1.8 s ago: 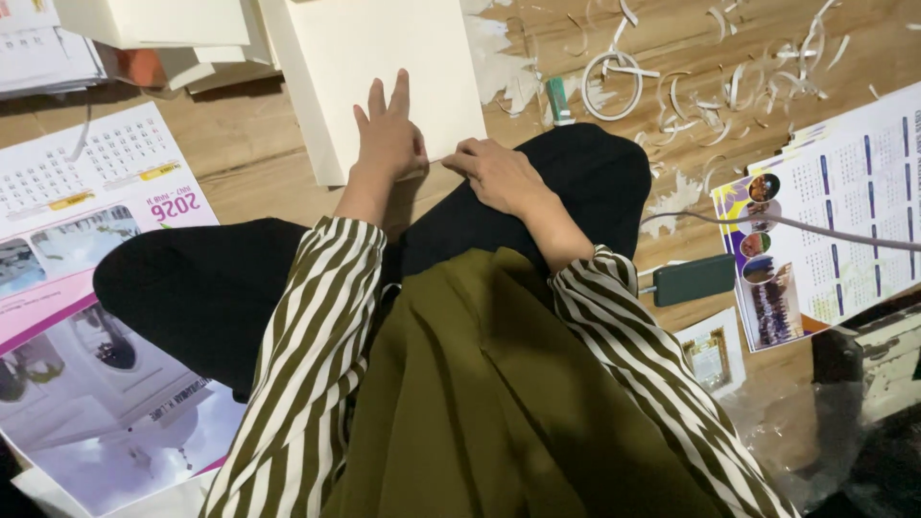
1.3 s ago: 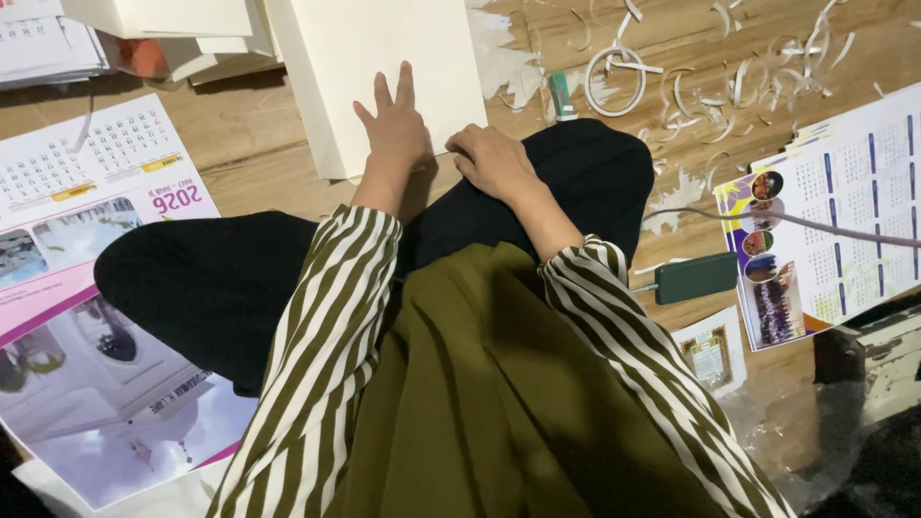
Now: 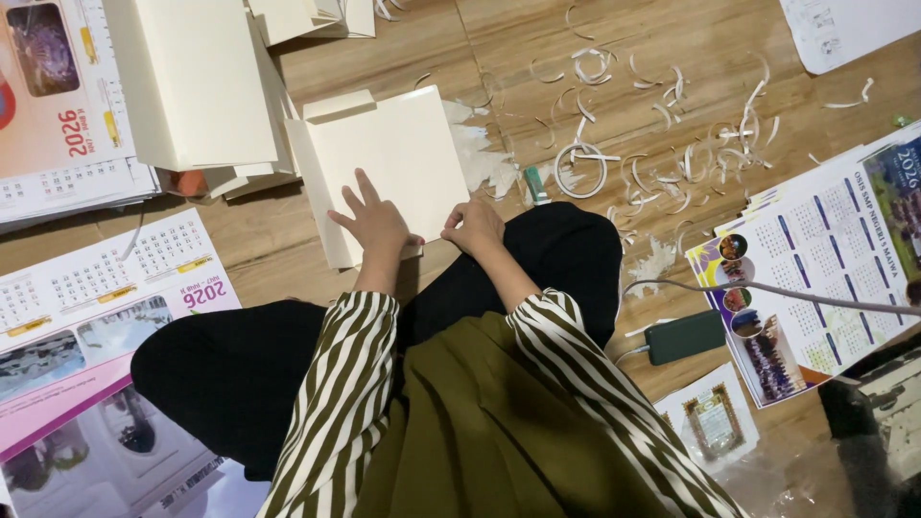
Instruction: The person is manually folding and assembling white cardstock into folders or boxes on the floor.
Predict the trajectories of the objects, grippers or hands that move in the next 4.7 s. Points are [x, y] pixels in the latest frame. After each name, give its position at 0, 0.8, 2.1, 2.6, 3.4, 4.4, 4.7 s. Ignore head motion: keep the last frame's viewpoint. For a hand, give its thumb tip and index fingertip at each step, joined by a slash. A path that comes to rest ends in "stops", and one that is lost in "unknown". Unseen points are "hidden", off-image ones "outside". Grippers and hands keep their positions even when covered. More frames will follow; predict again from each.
cream cardstock folder blank with flaps: [383, 173] [373, 181] [389, 149] [388, 172] [383, 177] stops
left hand: [388, 227]/[388, 220] [406, 241]/[379, 227] [380, 216]/[368, 168] [373, 183]/[356, 122] [373, 236]/[370, 139] stops
right hand: [444, 235]/[450, 230] [449, 221]/[434, 225] [406, 247]/[392, 221] [404, 261]/[387, 234] [399, 253]/[382, 233] [433, 235]/[420, 227] [429, 238]/[415, 237]

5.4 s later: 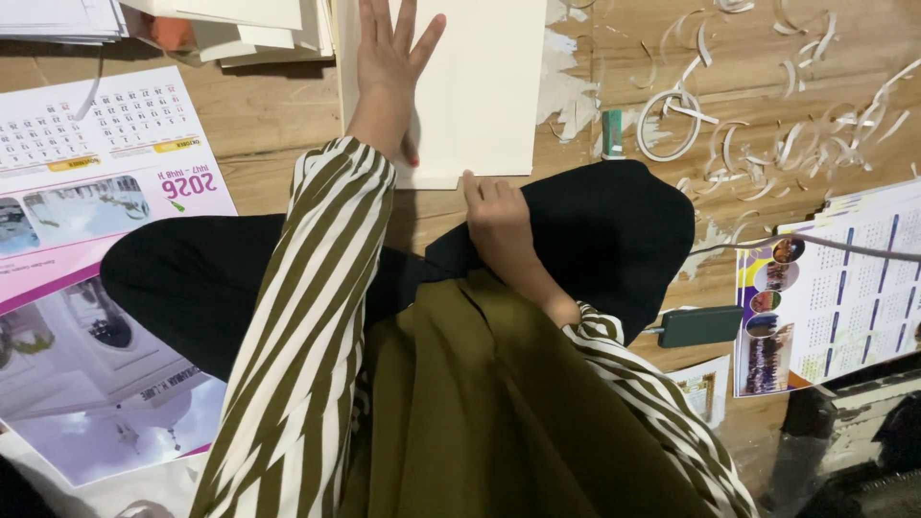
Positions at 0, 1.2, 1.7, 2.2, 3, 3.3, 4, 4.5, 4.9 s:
cream cardstock folder blank with flaps: [440, 83] [435, 83] [444, 73] [456, 52] [453, 56] [456, 57] stops
left hand: [412, 145]/[436, 14] [405, 144]/[434, 18] [400, 128]/[442, 12] [386, 104]/outside unknown
right hand: [480, 198]/[472, 167] [466, 178]/[471, 179] [471, 174]/[476, 181] [469, 161]/[470, 157] [483, 173]/[481, 167] [487, 183]/[479, 164] stops

